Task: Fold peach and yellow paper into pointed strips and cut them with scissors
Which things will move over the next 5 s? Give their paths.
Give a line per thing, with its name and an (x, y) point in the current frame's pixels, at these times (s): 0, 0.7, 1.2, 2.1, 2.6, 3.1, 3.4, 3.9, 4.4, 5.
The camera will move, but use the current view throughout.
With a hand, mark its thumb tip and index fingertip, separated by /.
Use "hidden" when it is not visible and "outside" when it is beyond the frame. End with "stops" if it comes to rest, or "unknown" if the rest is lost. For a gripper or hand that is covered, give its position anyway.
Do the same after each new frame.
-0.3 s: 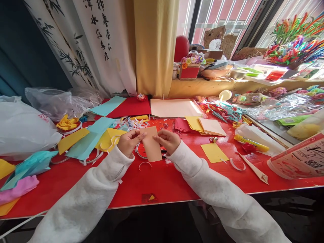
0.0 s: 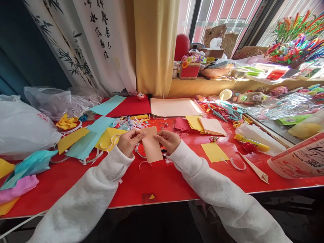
peach paper square: (152, 144) (154, 139) (155, 137) (148, 141) (148, 144) (148, 142) (147, 142) (148, 140) (151, 135) (152, 134)
left hand: (148, 132)/(142, 138) (155, 142)/(151, 143) (156, 147)/(150, 146) (148, 135)/(144, 137) (144, 132)/(145, 132) (142, 130)/(145, 130) (146, 133)/(144, 139) (148, 135)/(143, 137) (152, 140)/(144, 140) (154, 142)/(145, 146)
right hand: (153, 135)/(154, 139) (158, 131)/(161, 136) (160, 128)/(162, 134) (149, 143)/(155, 144) (148, 146)/(155, 146) (148, 144)/(155, 145) (147, 143)/(154, 145) (148, 141)/(154, 143) (151, 135)/(157, 139) (154, 133)/(158, 137)

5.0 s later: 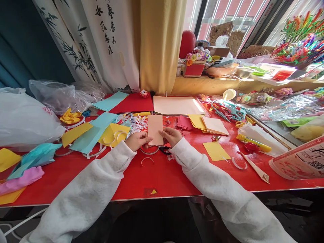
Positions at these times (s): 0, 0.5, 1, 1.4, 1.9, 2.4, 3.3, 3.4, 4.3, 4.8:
peach paper square: (155, 130) (158, 127) (155, 132) (154, 141) (154, 141) (157, 147) (156, 151) (156, 150) (156, 152) (154, 155)
left hand: (157, 139)/(148, 142) (155, 137)/(150, 139) (152, 132)/(148, 124) (155, 136)/(155, 131) (151, 132)/(152, 126) (156, 136)/(160, 132) (154, 137)/(154, 138) (155, 138)/(153, 139) (157, 142)/(155, 143) (159, 142)/(150, 146)
right hand: (157, 130)/(161, 134) (159, 127)/(162, 131) (155, 131)/(158, 137) (150, 142)/(163, 143) (158, 134)/(160, 125) (161, 132)/(161, 133) (157, 135)/(161, 139) (157, 135)/(160, 138) (157, 136)/(158, 137) (154, 139)/(157, 141)

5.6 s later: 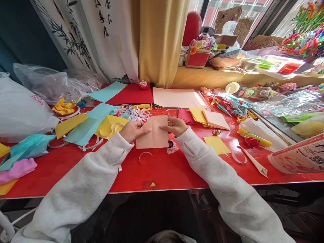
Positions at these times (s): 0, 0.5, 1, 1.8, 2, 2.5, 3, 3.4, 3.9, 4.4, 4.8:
peach paper square: (153, 134) (151, 137) (151, 138) (152, 140) stops
right hand: (158, 128)/(157, 122) (159, 129)/(151, 121) (155, 130)/(152, 119) (155, 135)/(154, 134) (156, 134)/(156, 137) (154, 142)/(160, 139) (165, 113)/(156, 128) (166, 115)/(155, 125) (159, 120)/(156, 129) unknown

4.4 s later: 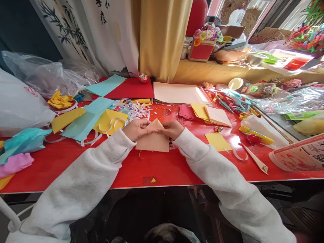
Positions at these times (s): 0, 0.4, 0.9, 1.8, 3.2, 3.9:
peach paper square: (153, 137) (154, 135) (152, 135) (152, 136) (153, 143) (152, 143)
left hand: (157, 130)/(157, 128) (157, 127)/(156, 124) (157, 128)/(155, 126) (156, 129)/(155, 124) (156, 124)/(153, 127) (154, 122)/(150, 126)

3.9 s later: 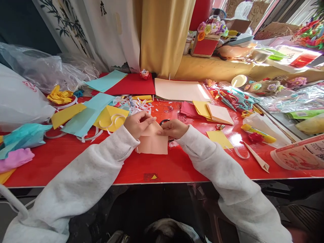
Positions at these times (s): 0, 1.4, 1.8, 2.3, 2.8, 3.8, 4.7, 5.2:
peach paper square: (153, 140) (157, 131) (155, 133) (155, 136) (156, 134) (157, 134) (156, 142) (155, 143)
left hand: (156, 119)/(151, 123) (159, 124)/(153, 125) (156, 119)/(153, 122) (157, 120)/(153, 124) (158, 122)/(155, 124) (159, 126)/(151, 127) (159, 121)/(156, 124) (156, 119)/(150, 127)
right hand: (155, 134)/(160, 135) (157, 128)/(161, 128) (156, 125)/(160, 130) (156, 125)/(162, 131) (158, 123)/(160, 129) unknown

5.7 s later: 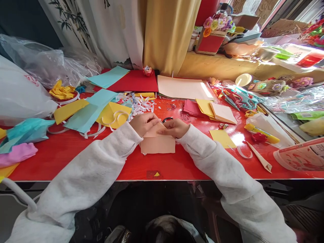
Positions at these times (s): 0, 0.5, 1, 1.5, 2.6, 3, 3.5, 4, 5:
peach paper square: (157, 140) (156, 140) (158, 136) (157, 130) (155, 114) (156, 122) (154, 128) (155, 129) (157, 135)
left hand: (161, 120)/(158, 125) (161, 120)/(158, 124) (160, 116)/(157, 121) (162, 120)/(158, 116) (153, 106)/(153, 102) (156, 112)/(155, 108) (156, 118)/(159, 112) (158, 117)/(159, 117) (161, 124)/(160, 123)
right hand: (157, 134)/(163, 134) (158, 133)/(164, 132) (161, 135)/(168, 134) (163, 130)/(167, 129) (170, 108)/(172, 113) (169, 113)/(166, 111) (168, 116)/(163, 112) (166, 118)/(166, 117) (162, 121)/(165, 122)

